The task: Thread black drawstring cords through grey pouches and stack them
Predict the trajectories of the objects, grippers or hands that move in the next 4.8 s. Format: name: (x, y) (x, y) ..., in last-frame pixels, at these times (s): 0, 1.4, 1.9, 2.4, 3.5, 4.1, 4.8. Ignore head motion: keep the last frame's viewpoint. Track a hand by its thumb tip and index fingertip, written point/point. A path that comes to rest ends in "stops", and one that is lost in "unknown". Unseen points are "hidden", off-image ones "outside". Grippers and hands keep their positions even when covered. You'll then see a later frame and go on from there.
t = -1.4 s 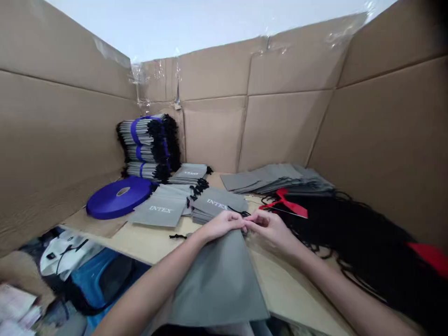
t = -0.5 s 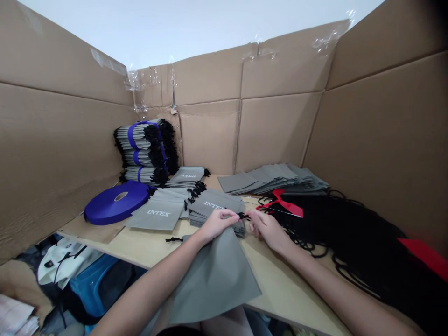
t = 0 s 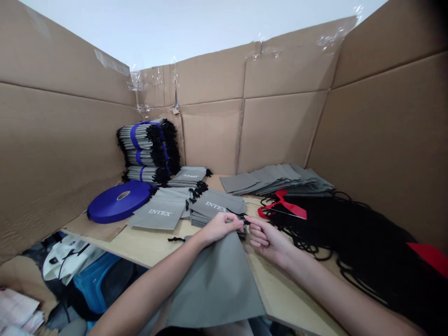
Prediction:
grey drawstring pouch: (216, 278) (179, 276) (167, 238) (160, 213) stops
black drawstring cord: hidden hidden hidden (253, 220) (248, 217) (251, 213) (242, 210)
left hand: (247, 223)/(243, 231) (173, 225)/(181, 212) unknown
right hand: (247, 216)/(261, 229) (255, 209)/(267, 224) (257, 209)/(265, 221) (255, 223)/(255, 219) (259, 220)/(258, 222) (257, 215)/(256, 216) (256, 222)/(258, 227)

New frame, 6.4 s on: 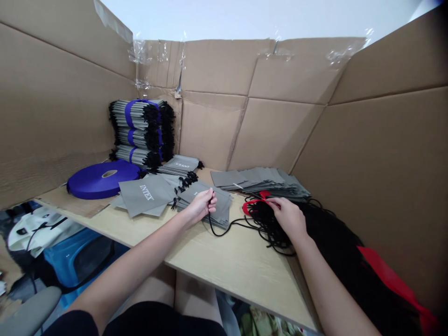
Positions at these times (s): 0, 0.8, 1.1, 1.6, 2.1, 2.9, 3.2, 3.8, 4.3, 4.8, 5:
black drawstring cord: (221, 233) (219, 229) (220, 236) (220, 237) (222, 241) (221, 243) (221, 243) stops
long metal threading needle: (265, 198) (249, 197) (254, 208) (255, 212) (256, 217) (254, 221) (254, 221) (256, 220) (255, 214) stops
left hand: (216, 188)/(214, 197) (210, 183)/(214, 191) (219, 191)/(223, 198) (220, 193)/(224, 199) (226, 199)/(225, 208) (226, 200)/(222, 210) (228, 199)/(225, 211) (228, 201)/(224, 211) (228, 198)/(225, 208) stops
right hand: (270, 202)/(266, 202) (255, 201)/(248, 196) (237, 206)/(233, 200) (239, 206)/(235, 203) (237, 210)/(230, 204) (238, 213)/(227, 206) (234, 213)/(229, 207) (239, 213)/(227, 208) (235, 210)/(230, 204) stops

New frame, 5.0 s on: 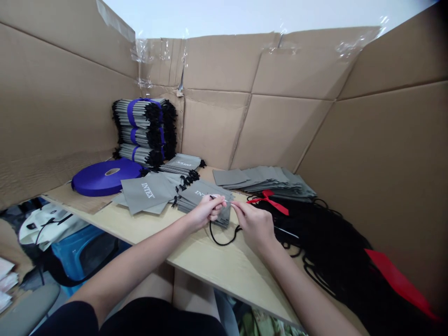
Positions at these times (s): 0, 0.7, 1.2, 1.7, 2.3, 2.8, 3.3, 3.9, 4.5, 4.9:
black drawstring cord: (223, 244) (220, 241) (220, 239) (220, 230) (220, 231) (220, 232) (221, 236) stops
long metal threading needle: (255, 216) (248, 213) (241, 206) (230, 192) (231, 193) (230, 194) (230, 195) (231, 196) (228, 203) (227, 203)
left hand: (227, 196)/(225, 205) (225, 196)/(221, 204) (222, 193)/(218, 201) (210, 182)/(209, 191) (211, 182)/(213, 192) (212, 184)/(228, 196) (211, 184)/(229, 195) (210, 184)/(228, 195) (214, 185)/(231, 201) (224, 195)/(232, 205)
right hand: (235, 206)/(232, 204) (235, 209)/(234, 205) (236, 209)/(231, 201) (256, 204)/(253, 201) (259, 204)/(254, 201) (259, 206)/(253, 203) (260, 205)/(254, 202) (259, 204)/(254, 205) (246, 210)/(234, 206) (245, 211)/(236, 206)

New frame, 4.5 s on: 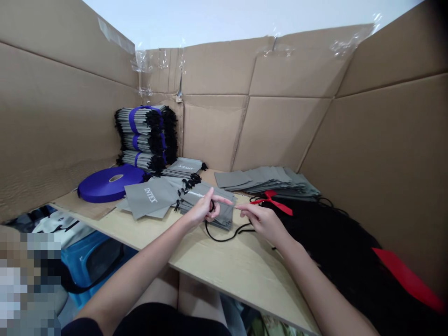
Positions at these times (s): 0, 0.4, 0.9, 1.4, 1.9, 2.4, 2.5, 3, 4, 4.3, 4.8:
long metal threading needle: (230, 205) (228, 205) (225, 203) (226, 202) (226, 203) (230, 208) (230, 207) (234, 209) (257, 219) (259, 220) (260, 223)
left hand: (215, 188)/(233, 203) (225, 197)/(234, 207) (229, 203)/(231, 206) (227, 200)/(232, 204) (227, 198)/(232, 207) (230, 203)/(233, 210) (230, 204)/(233, 211) (228, 202)/(235, 212) (227, 200)/(223, 212) (222, 195)/(219, 210) (224, 199)/(225, 205)
right hand: (248, 212)/(236, 208) (247, 212)/(237, 208) (246, 210)/(241, 205) (248, 210)/(243, 209) (246, 212)/(242, 211) (238, 211)/(237, 213) (237, 211)/(238, 215) (239, 210)/(242, 215) (234, 211)/(231, 209) (235, 211)/(231, 207) (238, 209)/(233, 205)

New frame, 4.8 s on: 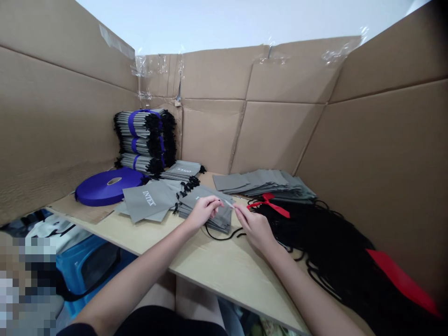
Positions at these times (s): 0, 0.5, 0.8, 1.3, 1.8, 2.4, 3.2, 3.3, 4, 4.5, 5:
black drawstring cord: (221, 239) (222, 241) (221, 240) (219, 237) (221, 239) (224, 242) (233, 254) (233, 254) (235, 245) (239, 246) (239, 246)
long metal threading needle: (258, 226) (258, 225) (258, 225) (257, 225) (259, 228) (260, 233) (275, 238) (276, 239) (292, 239) (294, 244) (283, 241)
stack of grey pouches: (206, 206) (206, 206) (206, 206) (206, 206) (206, 206) (206, 206) (207, 207) (208, 209) (208, 210) (217, 217) (211, 214)
left hand: (222, 202)/(223, 208) (223, 205)/(226, 207) (222, 206)/(227, 202) (220, 197)/(216, 205) (222, 197)/(220, 206) (231, 206)/(227, 215) (218, 221)/(218, 220) (216, 212)/(215, 218) (225, 214)/(216, 211) (217, 204)/(223, 201) (133, 214)/(149, 202)
right hand: (236, 212)/(231, 208) (237, 213)/(233, 209) (237, 214)/(234, 211) (234, 219)/(229, 214) (232, 223)/(226, 220) (220, 220)/(222, 213) (234, 226)/(235, 229) (234, 226)/(235, 228) (244, 222)/(247, 224) (247, 216)/(250, 218) (242, 212)/(244, 213)

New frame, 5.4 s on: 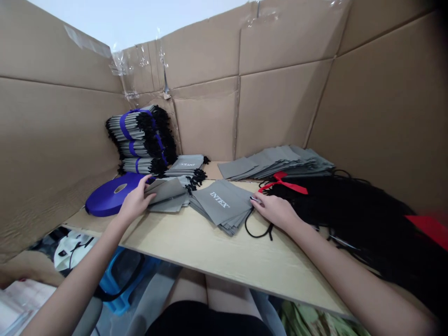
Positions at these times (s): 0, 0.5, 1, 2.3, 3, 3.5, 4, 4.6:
left hand: (152, 194)/(151, 178) (164, 213)/(171, 200) (163, 205)/(162, 206) unknown

